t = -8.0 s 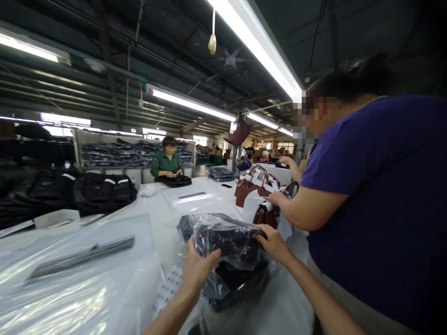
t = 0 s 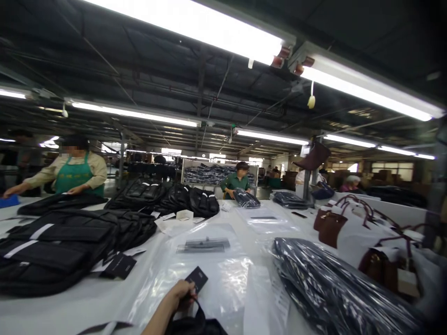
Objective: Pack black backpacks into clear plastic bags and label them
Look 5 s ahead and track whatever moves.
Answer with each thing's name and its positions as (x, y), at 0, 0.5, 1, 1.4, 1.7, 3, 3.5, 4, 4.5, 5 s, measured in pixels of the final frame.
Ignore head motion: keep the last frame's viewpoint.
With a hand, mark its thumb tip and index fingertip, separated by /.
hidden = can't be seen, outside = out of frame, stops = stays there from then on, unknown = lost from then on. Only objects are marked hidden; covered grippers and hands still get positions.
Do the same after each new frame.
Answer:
black backpack: (196, 327) (196, 327) (196, 327) (196, 327) (196, 327) hidden (207, 331) outside outside outside
bunch of paper hang tags: hidden (193, 263) outside outside outside hidden hidden outside outside outside

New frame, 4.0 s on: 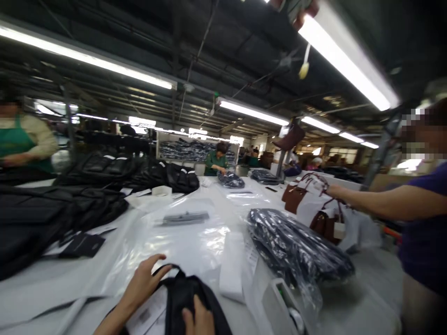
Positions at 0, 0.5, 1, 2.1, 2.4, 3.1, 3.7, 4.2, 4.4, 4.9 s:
black backpack: (183, 309) outside outside (144, 300) stops
bunch of paper hang tags: (148, 312) (159, 323) (164, 325) (161, 313) stops
left hand: (171, 267)/(168, 260) (152, 325)/(153, 313) (158, 309)/(165, 313) (106, 306)/(105, 301) (151, 264)/(153, 260) (158, 238)/(157, 243) (130, 244)/(135, 244) (124, 242)/(127, 245) (131, 266)/(130, 266) (130, 294)/(125, 297)
right hand: (189, 309)/(193, 293) (193, 300)/(189, 297) (189, 319)/(194, 297) (225, 288)/(218, 276) (236, 280)/(232, 282) (208, 233)/(207, 237) (213, 245)/(212, 244) (219, 247)/(218, 250) (223, 243)/(223, 245) (212, 251)/(215, 248)

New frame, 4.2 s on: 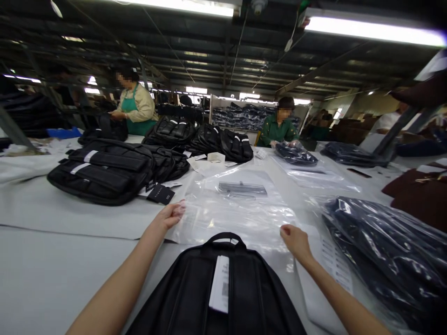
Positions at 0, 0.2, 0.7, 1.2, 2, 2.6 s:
clear plastic bag: (237, 212) (237, 210) (237, 210) (238, 209) (229, 208) (234, 209)
left hand: (185, 198)/(187, 202) (192, 224)/(191, 222) (192, 246)/(188, 247) (191, 248)/(189, 247) (168, 193)/(166, 200) (187, 253)/(186, 254)
right hand: (282, 230)/(280, 232) (288, 226)/(288, 229) (274, 232)/(277, 229) (275, 229)/(279, 233) (261, 241)/(271, 245) (259, 253)/(259, 253)

